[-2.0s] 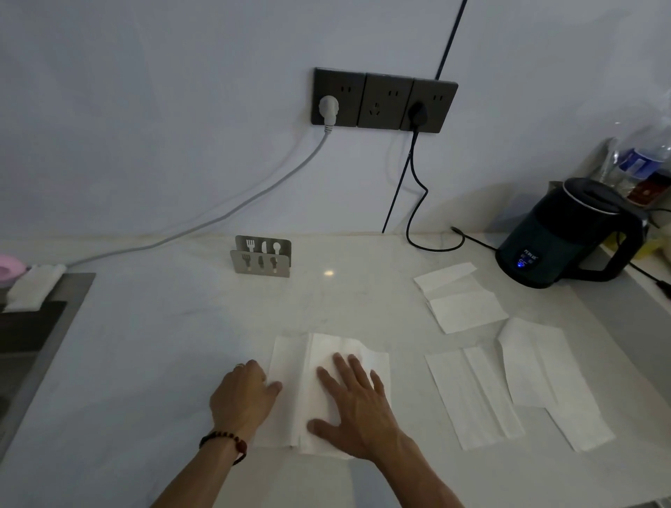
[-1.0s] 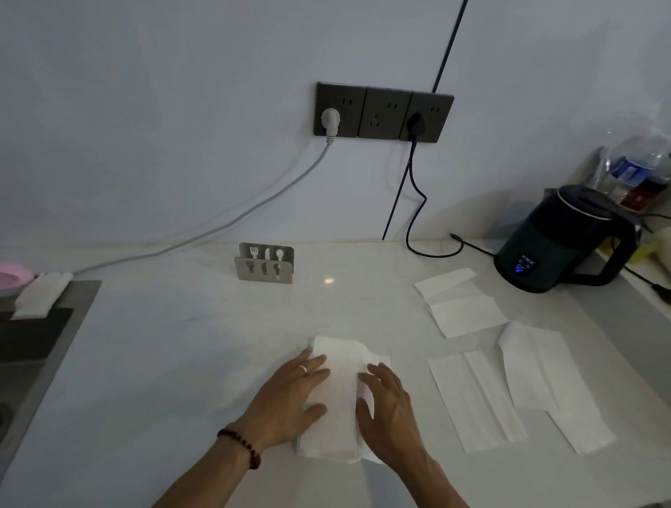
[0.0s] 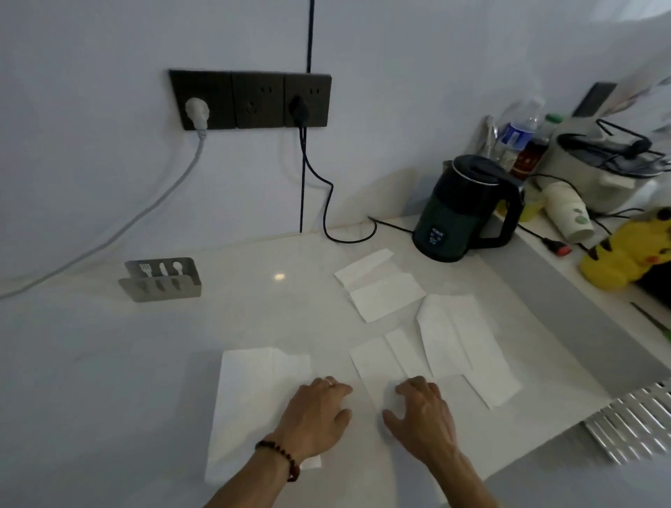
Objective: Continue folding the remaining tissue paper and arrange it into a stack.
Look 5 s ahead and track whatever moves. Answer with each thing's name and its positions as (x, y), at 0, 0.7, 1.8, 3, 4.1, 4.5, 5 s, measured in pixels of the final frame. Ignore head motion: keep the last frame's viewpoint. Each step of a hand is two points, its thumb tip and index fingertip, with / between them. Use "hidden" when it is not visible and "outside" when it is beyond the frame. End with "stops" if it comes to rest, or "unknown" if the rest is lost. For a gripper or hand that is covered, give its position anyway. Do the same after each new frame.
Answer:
stack of folded white tissues: (255, 408) (255, 408) (255, 408) (255, 408) (242, 416) (246, 416) (242, 400)
white tissue sheet: (390, 372) (394, 371) (228, 390) (210, 421) hidden hidden hidden
left hand: (350, 403)/(351, 378) (376, 368)/(368, 379) (192, 366)/(177, 396) (195, 394)/(176, 364) (234, 380)/(235, 380) (233, 388)/(216, 356) (236, 404)/(253, 382)
right hand: (383, 409)/(394, 386) (408, 356)/(398, 368) (278, 391)/(296, 409) (268, 406)/(275, 417) (275, 402)/(262, 394) (266, 410)/(268, 378) (268, 411)/(269, 381)

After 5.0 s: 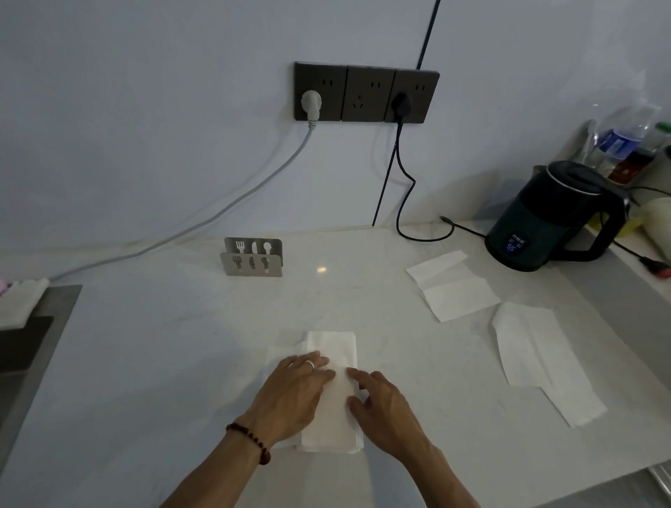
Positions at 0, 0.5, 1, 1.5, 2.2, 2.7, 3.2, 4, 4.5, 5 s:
white tissue sheet: (460, 296) (460, 296) (455, 299) (450, 301) (401, 340) (378, 367) (354, 387) (349, 388) (344, 389) (344, 389)
left hand: (322, 380)/(335, 362) (408, 349)/(410, 331) (421, 337)/(419, 312) (414, 319)/(417, 312) (384, 335)/(397, 317) (357, 360)/(358, 345) (317, 372)/(303, 389) (316, 377)/(303, 389) (294, 362)/(285, 380) (274, 380)/(267, 392)
right hand: (350, 391)/(349, 363) (448, 328)/(445, 326) (444, 297)/(435, 290) (453, 281)/(451, 287) (439, 326)/(437, 325) (401, 359)/(398, 366) (380, 379)/(384, 392) (381, 382)/(390, 400) (320, 408)/(322, 384) (311, 424)/(316, 362)

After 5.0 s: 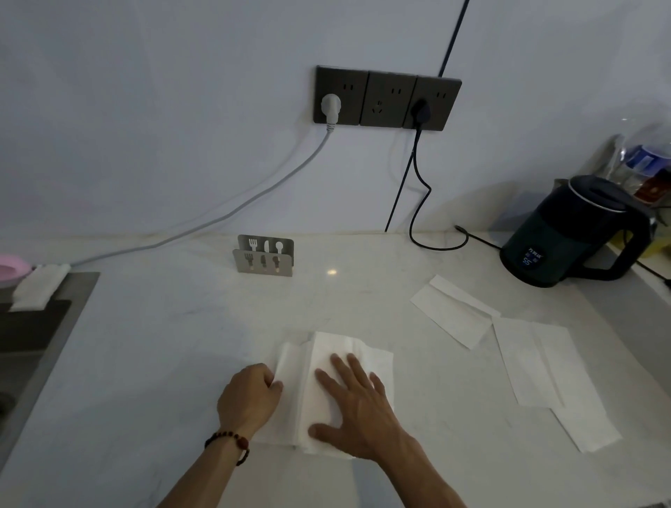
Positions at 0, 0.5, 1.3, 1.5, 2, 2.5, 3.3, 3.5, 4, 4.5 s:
stack of folded white tissues: (325, 396) (325, 396) (334, 396) (340, 401) stops
white tissue sheet: (456, 311) (456, 311) (456, 311) (456, 311) (456, 311) (459, 317) (403, 354) (379, 360) (313, 387) (309, 392)
left hand: (277, 378)/(270, 390) (312, 352)/(314, 367) (325, 392)/(335, 358) (330, 384)/(335, 354) (419, 371)/(420, 352) (445, 314)/(442, 329) (392, 330)/(405, 328) (346, 321)/(338, 342) (280, 343)/(274, 362) (274, 351)/(269, 368)
right hand: (312, 426)/(320, 364) (308, 439)/(321, 364) (345, 392)/(344, 372) (351, 389)/(352, 370) (460, 358)/(464, 338) (462, 343)/(460, 339) (435, 358)/(422, 359) (414, 366)/(414, 374) (355, 382)/(360, 400) (351, 389)/(355, 406)

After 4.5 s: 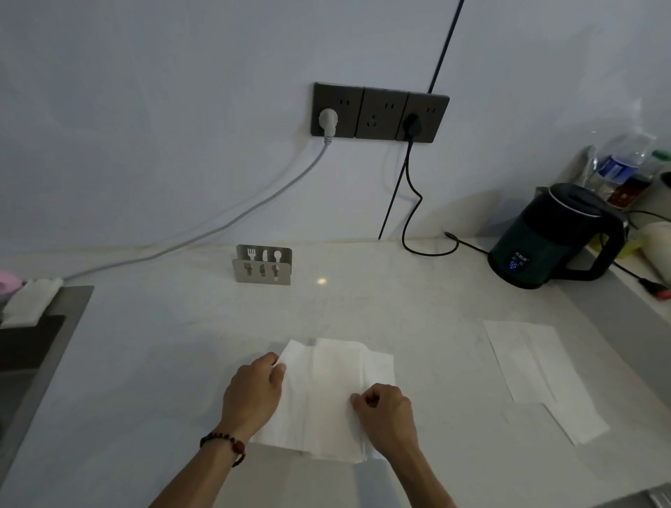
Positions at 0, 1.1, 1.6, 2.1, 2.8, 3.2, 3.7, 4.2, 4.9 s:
white tissue sheet: (528, 361) (528, 361) (528, 361) (528, 361) (528, 361) (528, 361) (531, 358) (520, 357) (461, 352)
folded white tissue: (575, 416) (575, 416) (575, 416) (575, 416) (575, 416) (575, 416) (586, 418) (576, 421) (509, 403)
left hand: (278, 358)/(274, 376) (355, 433)/(360, 386) (354, 387)/(357, 380) (326, 374)/(312, 390) (343, 411)/(349, 371) (355, 398)/(352, 366) (483, 402)/(480, 381) (507, 350)/(509, 368) (448, 333)/(455, 337)
right hand: (355, 393)/(360, 409) (382, 418)/(404, 390) (380, 403)/(370, 387) (361, 397)/(360, 370) (351, 400)/(353, 365) (369, 405)/(376, 369) (524, 428)/(526, 399) (532, 390)/(527, 391) (494, 350)/(484, 349)

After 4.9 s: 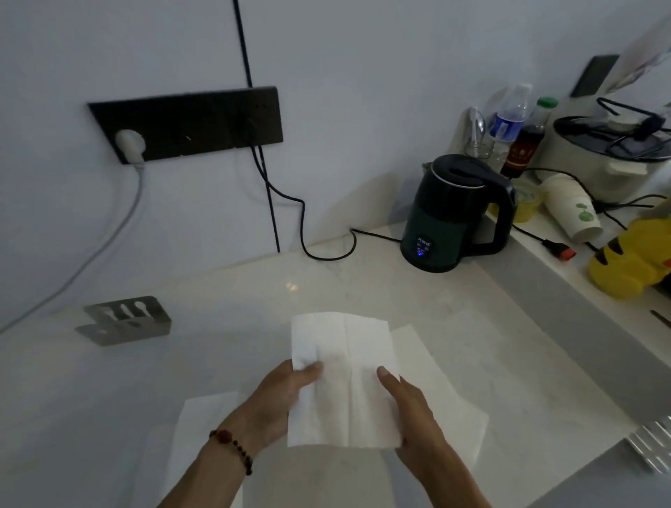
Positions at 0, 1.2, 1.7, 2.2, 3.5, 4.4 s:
stack of folded white tissues: (204, 435) (204, 435) (204, 435) (204, 435) (186, 488) (210, 473)
white tissue sheet: (344, 380) (215, 479) (215, 476) (207, 476) (222, 473) hidden
left hand: (320, 366)/(332, 366) (183, 462)/(176, 476) (182, 465)/(169, 483) (181, 466)/(165, 483) (151, 470)/(138, 457) (170, 474)/(167, 433)
right hand: (372, 374)/(366, 372) (267, 464)/(268, 486) (267, 463)/(269, 487) (269, 469)/(281, 443) outside/(200, 442) (211, 480)/(205, 470)

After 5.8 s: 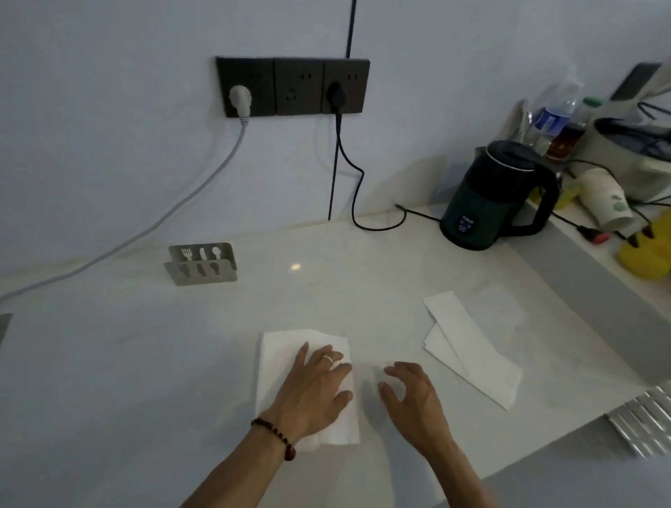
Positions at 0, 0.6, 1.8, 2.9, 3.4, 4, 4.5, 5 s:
white tissue sheet: (470, 342) (467, 326) (394, 323) (295, 385) (288, 385) (260, 392) (259, 393) (269, 393)
left hand: (351, 386)/(350, 356) (429, 368)/(423, 355) (379, 304)/(385, 316) (296, 350)/(298, 361) (266, 348)/(265, 365) (214, 363)/(212, 369) (214, 362)/(212, 368) (288, 419)/(294, 402)
right hand: (380, 383)/(383, 370) (470, 335)/(477, 318) (406, 308)/(408, 289) (293, 377)/(286, 366) (310, 366)/(309, 386) (311, 374)/(309, 389) (310, 379)/(314, 393) (323, 377)/(331, 379)

